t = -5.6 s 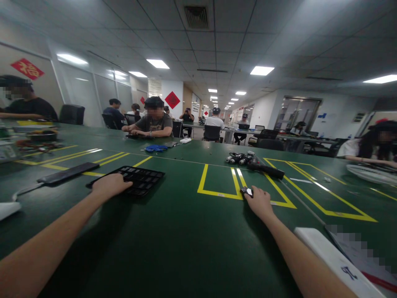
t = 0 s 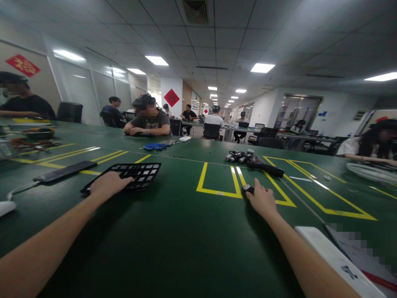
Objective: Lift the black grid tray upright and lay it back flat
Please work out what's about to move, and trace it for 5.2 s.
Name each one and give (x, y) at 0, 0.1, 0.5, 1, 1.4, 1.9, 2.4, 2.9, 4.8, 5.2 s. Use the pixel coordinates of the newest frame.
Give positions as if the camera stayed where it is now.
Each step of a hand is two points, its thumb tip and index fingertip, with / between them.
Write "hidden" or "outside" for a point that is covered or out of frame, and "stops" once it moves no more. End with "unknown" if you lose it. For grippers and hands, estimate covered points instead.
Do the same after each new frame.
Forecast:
black grid tray: (125, 177) (124, 178) (120, 179) (120, 179) (120, 179) (120, 179) (159, 191) (202, 205) (205, 214) (205, 215)
right hand: (249, 191)/(256, 180) (250, 192)/(256, 183) (219, 199)/(222, 184) (221, 197)/(220, 186) (249, 194)/(251, 190) (248, 193)/(251, 189) (248, 194)/(249, 188) (206, 213)/(204, 197) (204, 218)/(201, 198) (203, 220)/(202, 196)

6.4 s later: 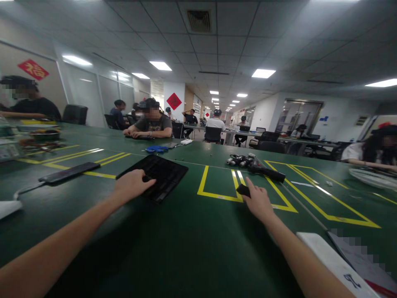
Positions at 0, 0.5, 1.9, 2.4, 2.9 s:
black grid tray: (155, 177) (130, 182) (130, 182) (134, 181) (159, 175)
small black device with white label: (246, 191) (254, 198) (254, 197) (255, 196) (236, 192)
left hand: (157, 179)/(146, 182) (142, 174)/(144, 173) (172, 195)/(170, 196) (135, 175)/(128, 178) (158, 181)/(150, 185)
right hand: (244, 195)/(246, 179) (247, 194)/(253, 182) (252, 197)/(254, 194) (253, 197)/(254, 193) (235, 197)/(237, 184)

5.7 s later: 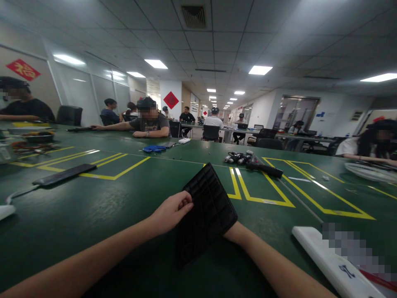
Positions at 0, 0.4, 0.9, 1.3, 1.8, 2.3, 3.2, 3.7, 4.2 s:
black grid tray: (205, 213) (206, 213) (206, 214) (139, 175) (125, 181) (125, 181) (125, 181) (131, 182) hidden
small black device with white label: hidden hidden hidden (245, 190) (254, 195) (254, 195) (252, 194) (250, 193) (246, 192)
left hand: (193, 205)/(190, 208) (186, 200)/(186, 199) (195, 213)/(191, 204) (145, 177)/(133, 184) (145, 179)/(152, 173) (184, 200)/(189, 194) (179, 199)/(176, 201) (126, 167)/(126, 173) unknown
right hand: (205, 214)/(202, 193) (205, 217)/(200, 197) (203, 217)/(197, 201) (243, 194)/(246, 179) (237, 193)/(240, 180) (200, 216)/(200, 202) (248, 195)/(251, 191) (248, 194)/(250, 191) (244, 194)/(245, 187)

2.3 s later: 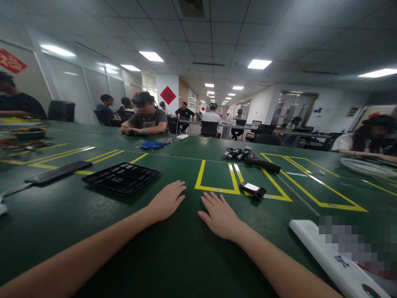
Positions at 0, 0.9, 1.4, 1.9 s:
small black device with white label: (253, 190) (251, 189) (249, 188) (246, 188)
left hand: (183, 197)/(188, 190) (178, 195)/(175, 197) (122, 163)/(122, 170) unknown
right hand: (199, 212)/(199, 198) (247, 190)/(250, 187) (247, 190)/(249, 186) (243, 190)/(244, 183)

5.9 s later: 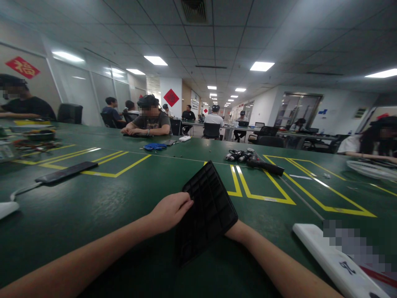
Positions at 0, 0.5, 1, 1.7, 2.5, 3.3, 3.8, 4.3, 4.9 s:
black grid tray: (205, 210) (206, 210) (207, 211) (141, 178) (140, 179) (140, 179) (140, 179) (142, 177) (209, 198)
left hand: (192, 202)/(187, 209) (186, 197)/(185, 197) (193, 212)/(192, 202) (145, 173)/(137, 179) (194, 213)/(201, 200) (184, 201)/(181, 200) (142, 167)/(141, 169) (150, 179)/(139, 183) (201, 197)/(197, 195)

